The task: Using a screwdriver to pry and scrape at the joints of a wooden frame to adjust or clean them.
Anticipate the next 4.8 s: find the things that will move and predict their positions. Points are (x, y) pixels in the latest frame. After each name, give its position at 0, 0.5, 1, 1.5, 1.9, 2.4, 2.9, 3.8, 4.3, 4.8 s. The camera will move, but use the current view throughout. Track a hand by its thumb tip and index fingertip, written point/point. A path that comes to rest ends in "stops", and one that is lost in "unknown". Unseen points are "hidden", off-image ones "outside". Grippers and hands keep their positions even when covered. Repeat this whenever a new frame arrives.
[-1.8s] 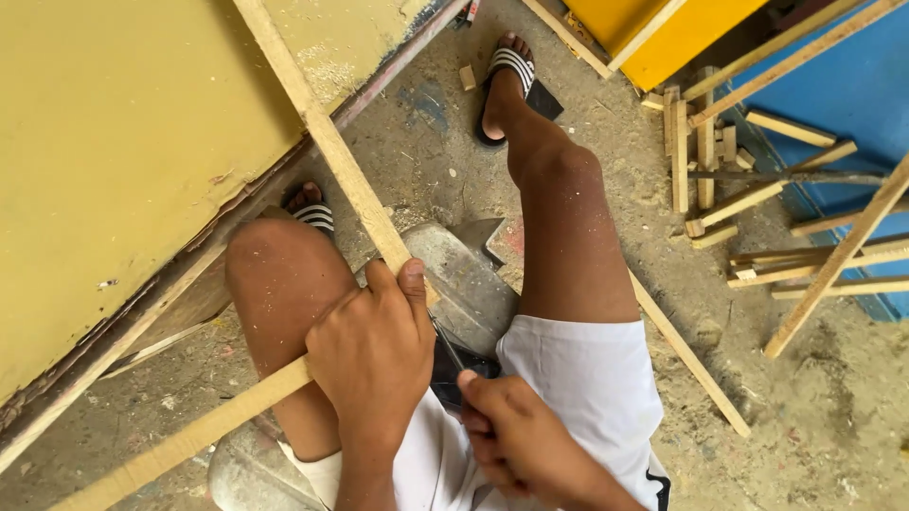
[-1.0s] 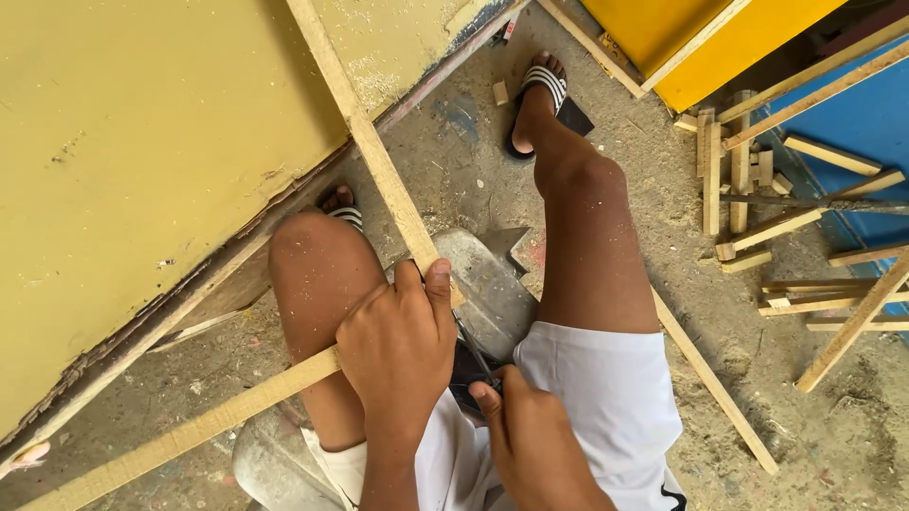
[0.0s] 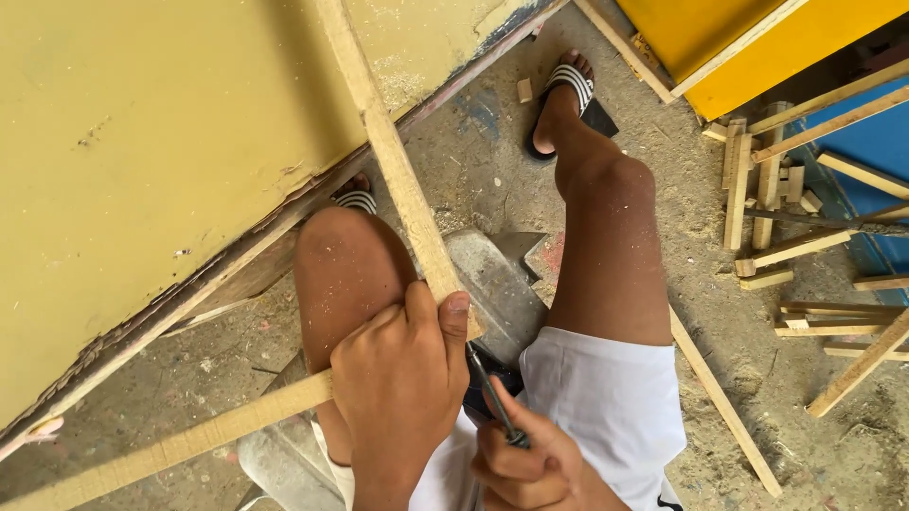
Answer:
wooden slat frame: (432, 258) (455, 258) (484, 252) (502, 234) (507, 236) (506, 234) (505, 242) (505, 234) (496, 237) (486, 233)
black-handled screwdriver: (503, 414) (521, 425) (555, 409) (569, 397) (587, 398) (588, 399) (585, 405) (574, 398) (566, 406) hidden
left hand: (460, 294)/(428, 326) (483, 297)/(447, 319) (484, 311)/(472, 262) (509, 293)/(493, 247) (519, 298)/(500, 252) (523, 300)/(497, 252) (520, 301)/(495, 252) (518, 292)/(493, 249) (508, 297)/(484, 255) (499, 286)/(473, 246)
right hand: (485, 377)/(542, 462) (516, 457)/(510, 427) (560, 431)/(552, 408) (569, 423)/(589, 442) (600, 402)/(614, 463) (601, 411)/(596, 453) (580, 423)/(595, 430) (582, 394)/(566, 428) (555, 408)/(567, 426) unknown

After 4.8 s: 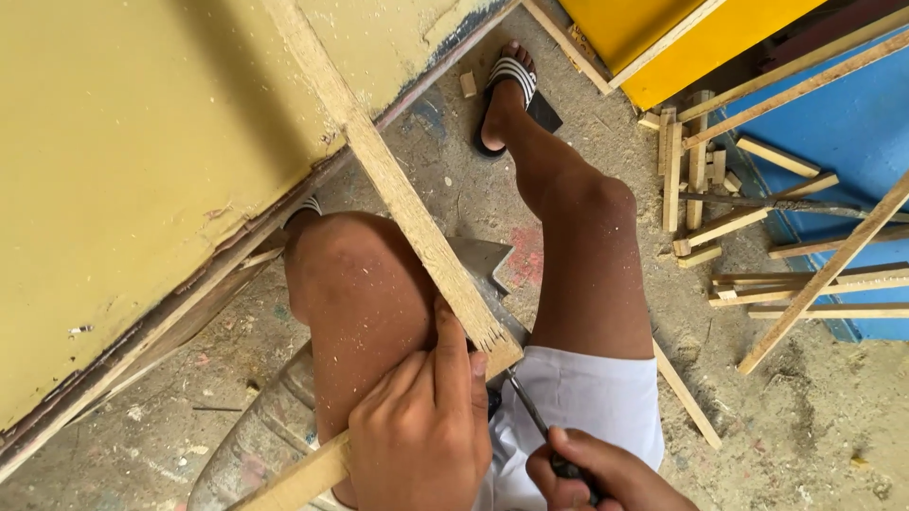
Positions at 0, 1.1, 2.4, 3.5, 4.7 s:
wooden slat frame: (457, 290) (446, 296) (430, 309) (432, 277) (441, 301)
black-handled screwdriver: hidden (567, 403) (556, 401) (559, 388) (523, 453)
left hand: (478, 350)/(444, 305) (467, 312)/(432, 350) (458, 294)/(437, 320) (386, 150)/(404, 154) (400, 138)/(394, 172)

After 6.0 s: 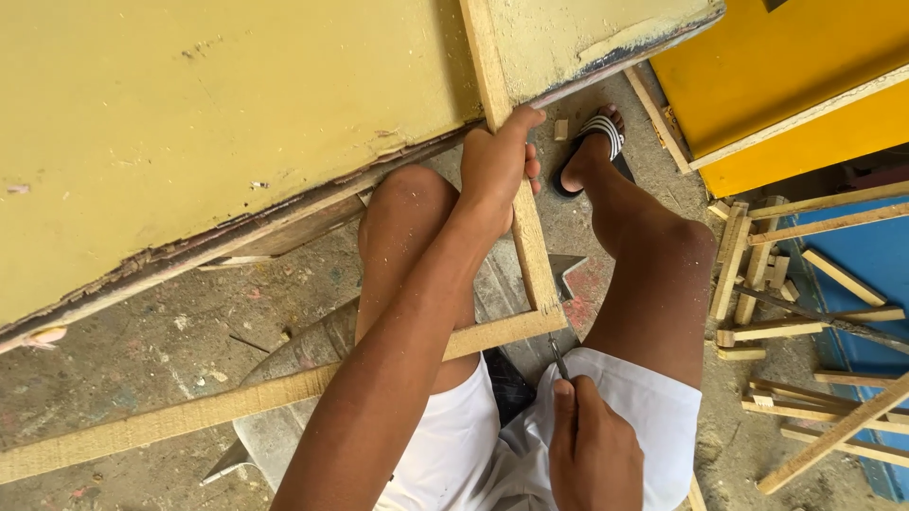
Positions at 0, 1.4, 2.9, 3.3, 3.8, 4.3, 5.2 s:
wooden slat frame: (533, 255) (530, 266) (521, 274) (520, 272) (524, 270) (544, 246) (578, 239)
black-handled screwdriver: (565, 378) (555, 393) (565, 450) (561, 439) (573, 440) (616, 401) (627, 399)
left hand: (539, 121)/(540, 148) (533, 129)/(531, 145) (534, 135)/(528, 150) (535, 137)/(531, 150) (540, 139)/(525, 155) (562, 112)/(542, 121) (583, 95)/(582, 104)
right hand: (562, 387)/(574, 421) (554, 369)/(588, 434) (552, 479)/(572, 434) (555, 471)/(563, 437) (572, 450)/(573, 431) (597, 409)/(617, 401) (625, 420)/(629, 412)

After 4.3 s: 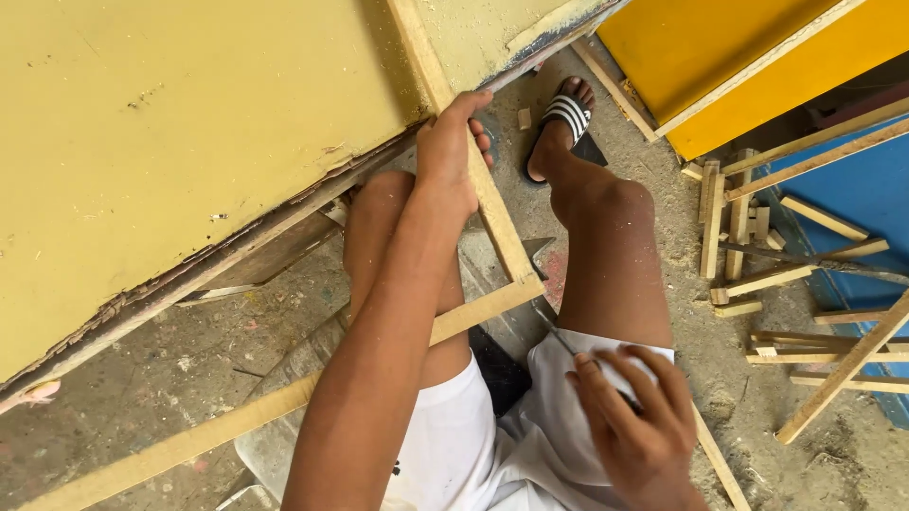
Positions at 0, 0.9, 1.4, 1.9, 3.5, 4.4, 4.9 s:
wooden slat frame: (498, 227) (523, 214) (528, 219) (534, 227) (529, 226) (526, 231) (522, 211)
black-handled screwdriver: (582, 362) (595, 359) (587, 377) (600, 387) (570, 396) (578, 395) (582, 397)
left hand: (488, 98)/(476, 109) (501, 78)/(502, 87) (504, 78)/(504, 87) (520, 92)/(519, 96) (510, 88)/(508, 99) (505, 100)/(499, 112) (508, 82)/(485, 89)
right hand: (567, 372)/(582, 361) (595, 379)/(598, 371) (605, 369)/(598, 367) (604, 406)/(607, 375) (585, 386)/(567, 430) (581, 400)/(602, 456) unknown

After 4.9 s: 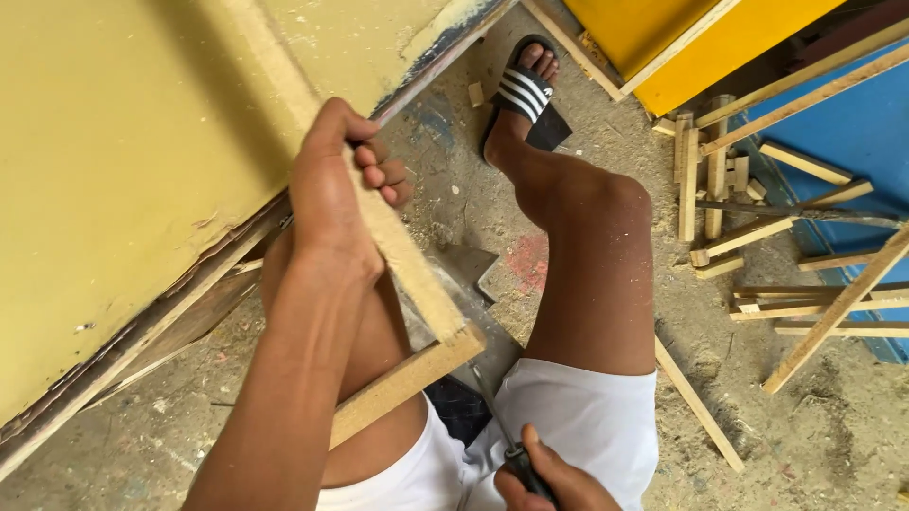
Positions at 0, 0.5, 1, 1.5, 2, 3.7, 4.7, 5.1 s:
wooden slat frame: (420, 284) (427, 307) (432, 309) (423, 304) (425, 303) (423, 314) (413, 307) (422, 310)
left hand: (379, 130)/(350, 146) (387, 157)/(365, 167) (394, 151)/(381, 179) (373, 150)/(369, 172) (385, 148)/(369, 167) (360, 149)/(381, 150) (345, 149)/(355, 165) (363, 156)/(365, 169)

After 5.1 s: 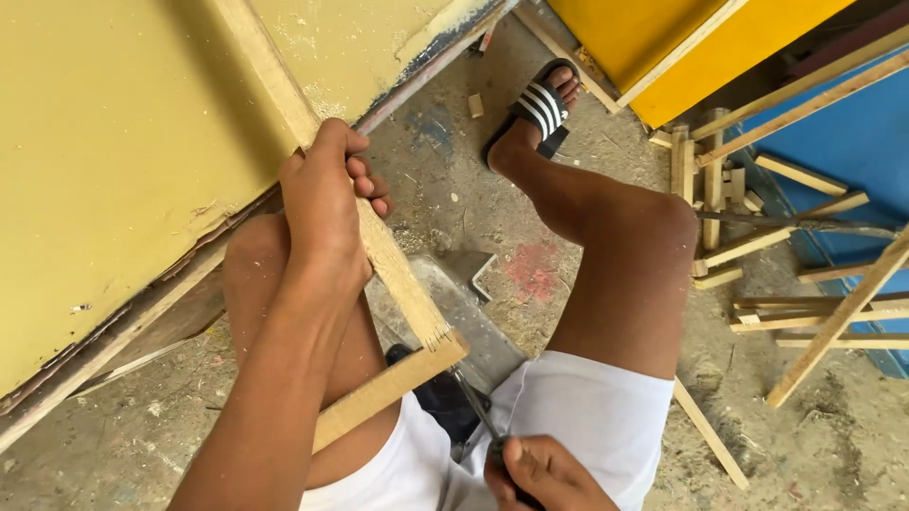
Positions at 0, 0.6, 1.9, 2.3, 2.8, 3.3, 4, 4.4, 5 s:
wooden slat frame: (408, 291) (413, 294) (412, 294) (395, 311) (396, 307) (394, 308) hidden (377, 342) (387, 341)
black-handled screwdriver: (496, 440) (497, 423) (512, 434) (520, 381) (494, 384) (482, 404) (513, 364) (480, 432) (476, 443)
left hand: (351, 138)/(353, 151) (353, 150)/(373, 161) (371, 130)/(359, 145) (404, 318)/(326, 247) (450, 387)/(406, 362) (436, 390)/(403, 356) unknown
right hand: (503, 436)/(518, 495) (489, 436)/(522, 457) (504, 396)/(530, 476) (503, 367)/(503, 400) (484, 366)/(480, 404) (458, 374)/(463, 402) (460, 392)/(441, 388) (448, 389)/(450, 413) (445, 398)/(450, 421)

